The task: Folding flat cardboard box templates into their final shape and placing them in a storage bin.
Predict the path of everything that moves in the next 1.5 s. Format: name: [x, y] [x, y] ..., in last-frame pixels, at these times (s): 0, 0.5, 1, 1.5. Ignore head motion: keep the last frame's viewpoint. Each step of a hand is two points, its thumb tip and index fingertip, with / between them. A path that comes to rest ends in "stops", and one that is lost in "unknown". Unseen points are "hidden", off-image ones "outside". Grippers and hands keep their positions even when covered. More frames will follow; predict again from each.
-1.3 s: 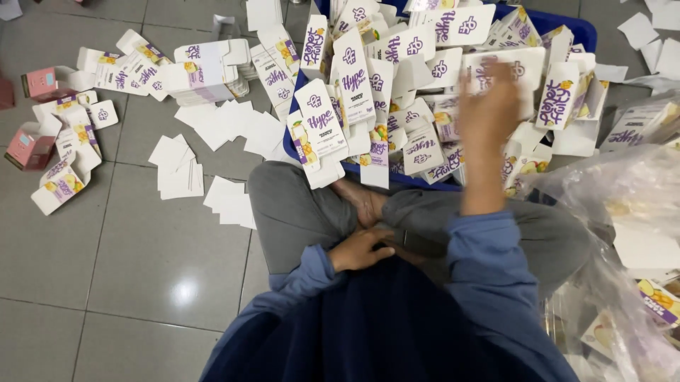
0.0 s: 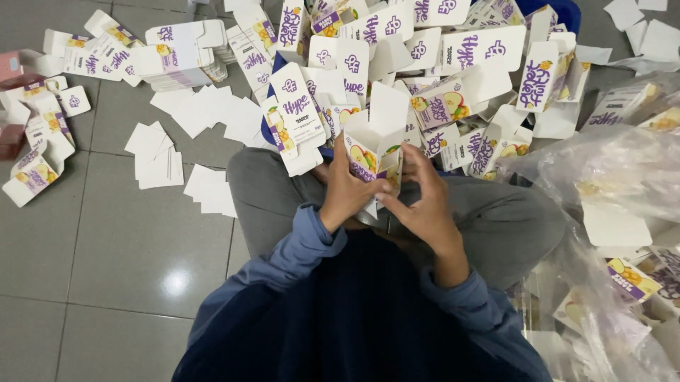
white and purple fruit-print carton: [374, 149] [341, 151] [342, 152] [383, 143]
left hand: [399, 186]/[354, 125] [375, 192]/[319, 128] [370, 186]/[320, 127] [382, 161]/[362, 126]
right hand: [377, 191]/[406, 142] [370, 200]/[366, 196] [368, 201]/[363, 188] [387, 190]/[417, 147]

